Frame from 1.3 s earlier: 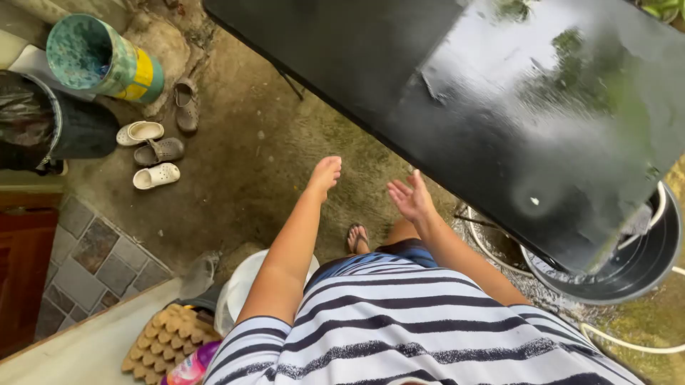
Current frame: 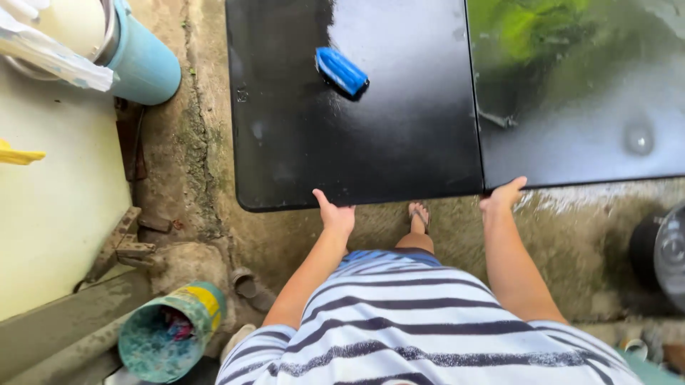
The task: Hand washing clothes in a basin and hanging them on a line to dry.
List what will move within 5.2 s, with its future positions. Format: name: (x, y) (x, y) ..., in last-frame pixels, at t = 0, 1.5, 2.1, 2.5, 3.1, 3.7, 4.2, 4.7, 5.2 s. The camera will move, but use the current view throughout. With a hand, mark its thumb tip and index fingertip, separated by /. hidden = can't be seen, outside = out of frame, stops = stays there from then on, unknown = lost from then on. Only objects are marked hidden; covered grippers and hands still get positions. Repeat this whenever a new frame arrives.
black folding table: (466, 91) (427, 114) (410, 97) (393, 92) (325, 98) stops
left hand: (314, 190)/(333, 178) (265, 183)/(272, 202) (241, 189)/(256, 206) (246, 189)/(241, 199) (407, 196)/(404, 195) (463, 285)/(454, 280) (523, 267)/(507, 259) (542, 235)/(528, 232) (567, 227)/(563, 223)
right hand: (528, 176)/(511, 171) (462, 193)/(446, 186) (443, 165)/(424, 159) (430, 159)/(411, 163) (431, 233)/(426, 238) (446, 302)/(439, 297) (503, 299)/(496, 293) (557, 260)/(551, 259) (562, 225)/(569, 218)

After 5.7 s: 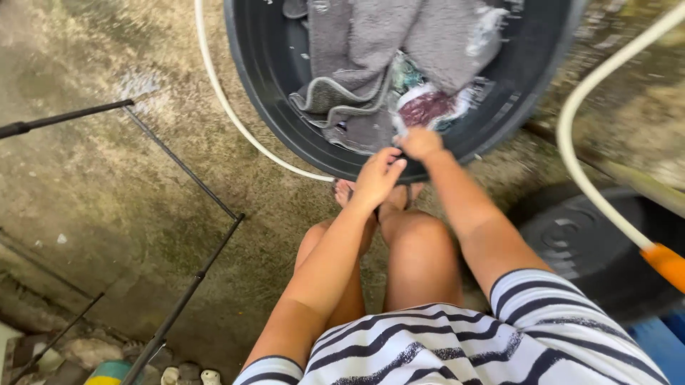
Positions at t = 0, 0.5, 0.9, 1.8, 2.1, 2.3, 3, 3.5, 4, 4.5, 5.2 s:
teal-patterned cloth with maroon back and white trim: (423, 107) (390, 190) (398, 159) (388, 124) (386, 120) (388, 120) (301, 286) (290, 299) outside outside outside
left hand: (402, 163)/(398, 153) (364, 141)/(395, 143) (369, 135)/(346, 139) (361, 160)/(360, 133) (360, 158)/(353, 130) (363, 168)/(354, 149) (254, 228)/(324, 181) (305, 225)/(300, 175) (206, 340)/(120, 191) outside/(312, 335) outside/(265, 343)
right hand: (394, 138)/(407, 139) (381, 216)/(381, 205) (441, 129)/(442, 127) (429, 143)/(424, 118) (415, 155)/(428, 144) (410, 168)/(422, 159) (383, 312)/(383, 289) (437, 243)/(447, 180) (328, 252)/(313, 215) (404, 214)/(375, 208) (384, 263)/(299, 201)

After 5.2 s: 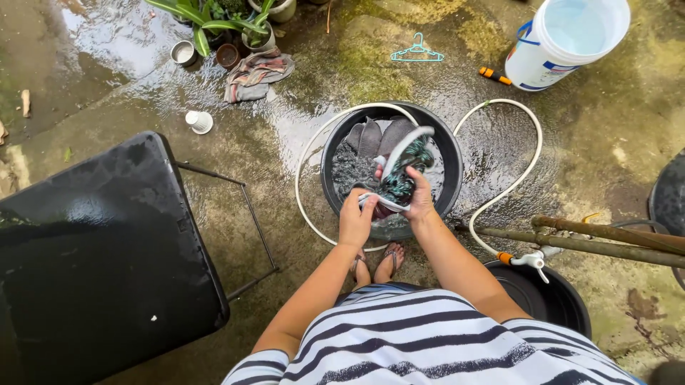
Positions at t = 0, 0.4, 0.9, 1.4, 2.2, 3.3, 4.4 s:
teal-patterned cloth with maroon back and white trim: (398, 180) (394, 189) (389, 203) (391, 203) (355, 196) (397, 202) (360, 185)
left hand: (374, 197)/(369, 196) (356, 187)/(387, 183) (340, 151)/(354, 150) (386, 146)/(383, 148) (331, 160)/(327, 157) (434, 251)/(439, 226) (314, 139)/(317, 141)
right hand: (411, 166)/(389, 160) (405, 163)/(380, 168) (404, 201)/(386, 209) (424, 192)/(399, 189) (385, 188)/(378, 191) (399, 162)/(372, 171) (394, 212)/(396, 189)

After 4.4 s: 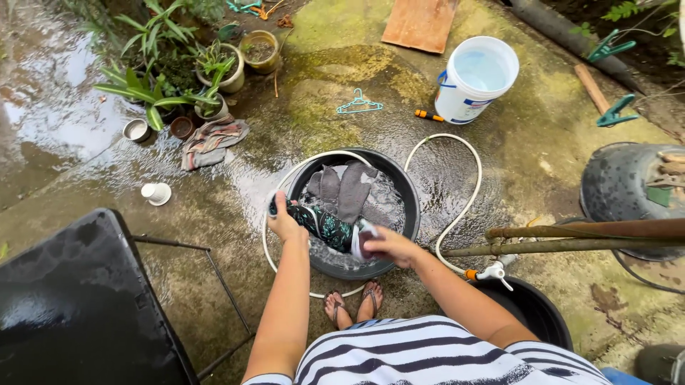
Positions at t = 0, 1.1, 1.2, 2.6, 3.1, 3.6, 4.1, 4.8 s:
teal-patterned cloth with maroon back and white trim: (330, 228) (359, 245) (363, 241) (348, 242) (376, 248) (360, 231) (356, 242) (373, 239)
left hand: (278, 193)/(281, 195) (316, 216)/(332, 219) (318, 216)/(331, 219) (306, 198)/(327, 204) (347, 219)/(356, 218) (323, 208)/(323, 210) (364, 198)/(360, 203) (395, 217)/(392, 214)
right hand: (366, 246)/(364, 225) (382, 233)/(368, 235) (384, 230)/(369, 233) (380, 250)/(356, 270) (394, 236)/(371, 239) (383, 232)/(391, 208) (356, 296)/(351, 284) (339, 290)/(324, 282)

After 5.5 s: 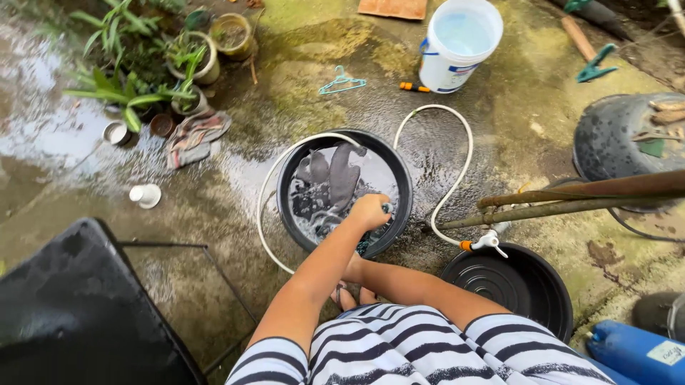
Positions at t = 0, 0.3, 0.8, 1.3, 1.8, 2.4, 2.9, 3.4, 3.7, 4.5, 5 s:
teal-patterned cloth with maroon back and white trim: (372, 230) (371, 226) (363, 198) (306, 158) (253, 130) (251, 116) (190, 86) (160, 23) (150, 20) (204, 30) (236, 40)
left hand: (389, 214)/(389, 202) (384, 212)/(383, 197) (370, 201)/(366, 188) (310, 163)/(312, 153) (262, 138)/(265, 134) (257, 124)/(259, 121) (171, 69)/(180, 69) (154, 38)/(172, 19) (150, 31)/(171, 17) (208, 27)/(210, 29) (212, 26)/(215, 25)
right hand: (318, 271)/(310, 255) (321, 272)/(310, 258) (329, 284)/(315, 275) (250, 225)/(240, 218) (185, 175)/(175, 167) (192, 164)/(184, 158) (211, 86)/(219, 69) (153, 30)/outside (152, 20)/(154, 1) (226, 49)/(228, 40) (249, 56)/(245, 48)

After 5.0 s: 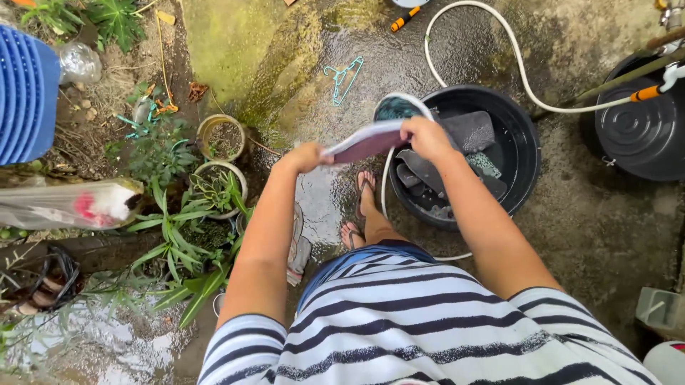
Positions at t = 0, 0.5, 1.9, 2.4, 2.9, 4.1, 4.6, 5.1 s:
teal-patterned cloth with maroon back and white trim: (375, 134) (367, 154) (255, 65) outside outside outside hidden hidden
left hand: (330, 150)/(324, 147) (326, 153)/(327, 149) outside unknown
right hand: (416, 131)/(406, 129) (407, 136)/(400, 131) outside unknown

